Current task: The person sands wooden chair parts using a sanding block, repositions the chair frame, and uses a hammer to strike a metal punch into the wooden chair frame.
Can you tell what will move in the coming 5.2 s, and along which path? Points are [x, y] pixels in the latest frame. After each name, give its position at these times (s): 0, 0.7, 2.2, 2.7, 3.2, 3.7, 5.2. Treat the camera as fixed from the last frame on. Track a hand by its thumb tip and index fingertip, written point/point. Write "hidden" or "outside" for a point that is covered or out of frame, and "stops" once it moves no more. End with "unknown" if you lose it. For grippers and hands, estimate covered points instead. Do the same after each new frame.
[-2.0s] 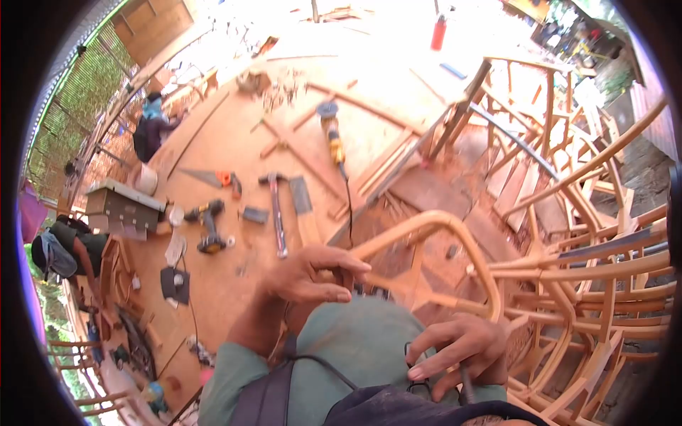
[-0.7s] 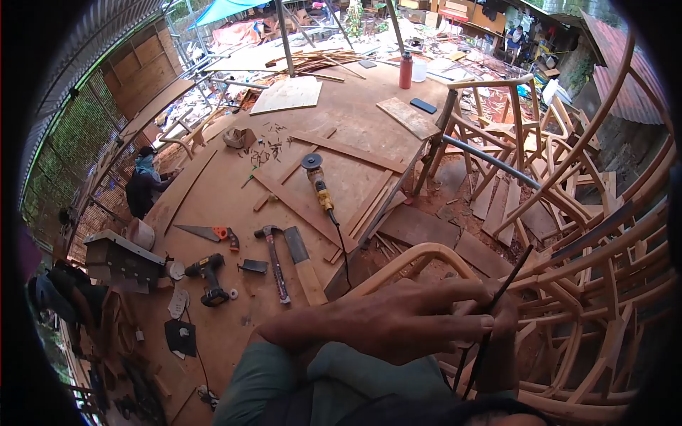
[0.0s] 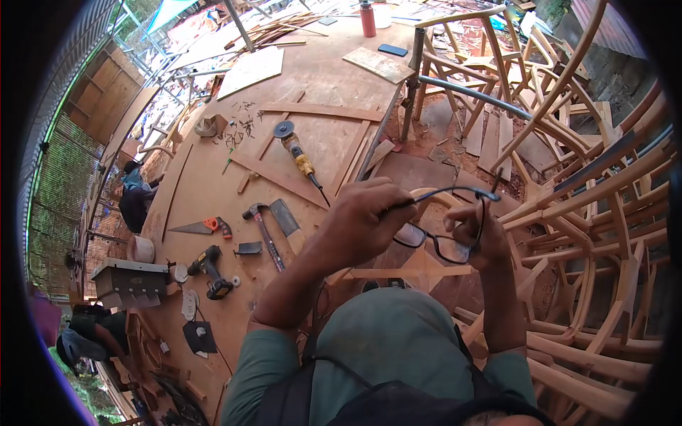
thin metal punch: hidden [493, 166] [590, 328] [587, 337] hidden hidden [456, 176]
black-framed eyeglasses: [435, 236] [398, 204] [444, 278] [443, 279] [406, 344] hidden hidden
left hand: [409, 213]/[411, 204] [340, 184]/[341, 180] [341, 325]/[355, 263] [335, 330]/[344, 277] [262, 380]/[234, 333] [249, 338]/[251, 296] [265, 235]/[263, 235]
right hand: [485, 205]/[449, 214] [476, 174]/[454, 171] [531, 374]/[552, 330] [530, 372]/[552, 333] [524, 384]/[554, 360] [549, 398]/[569, 371] [448, 176]/[451, 177]

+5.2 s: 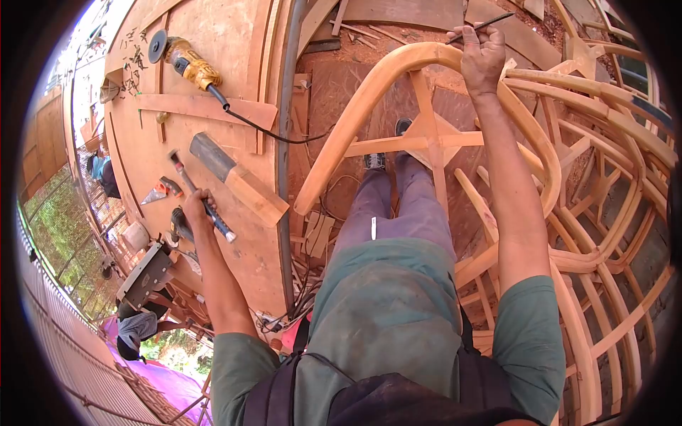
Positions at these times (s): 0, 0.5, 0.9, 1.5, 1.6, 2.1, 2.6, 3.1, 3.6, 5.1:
claw hammer with red and black handle: [200, 196] [191, 183] [286, 111] [332, 95] [341, 95] [380, 78] [378, 69] [377, 60] [374, 74] [410, 35]
thin metal punch: [482, 27] [471, 28] [466, 33] [451, 41] [450, 42] [450, 40] [465, 30] [471, 34] [455, 39] hidden
left hand: [203, 189]/[202, 189] [202, 185]/[197, 174] [297, 139]/[290, 118] [353, 129]/[336, 109] [362, 130]/[345, 109] [397, 91]/[387, 72] [443, 55]/[500, 1] [385, 58]/outside [393, 73]/[381, 10] [455, 56]/outside
right hand: [465, 27]/[471, 27] [457, 33]/[461, 30] [460, 32]/[465, 30] [458, 33]/[462, 33] [457, 34]/[461, 34] [453, 38]/[455, 38] [446, 39]/[454, 34] [463, 35]/[463, 35] [455, 35]/[457, 37] [448, 9]/[448, 12]

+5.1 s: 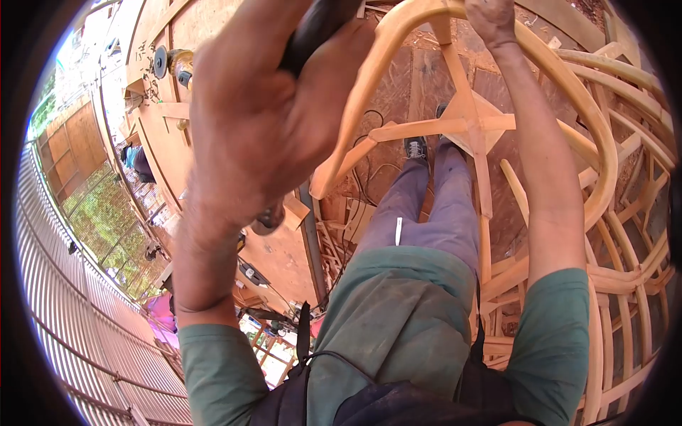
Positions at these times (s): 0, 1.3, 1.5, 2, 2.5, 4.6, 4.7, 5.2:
claw hammer with red and black handle: [318, 32] [339, 43] outside hidden hidden hidden hidden [324, 22]
left hand: [421, 47]/outside [356, 69]/outside [364, 4]/outside unknown

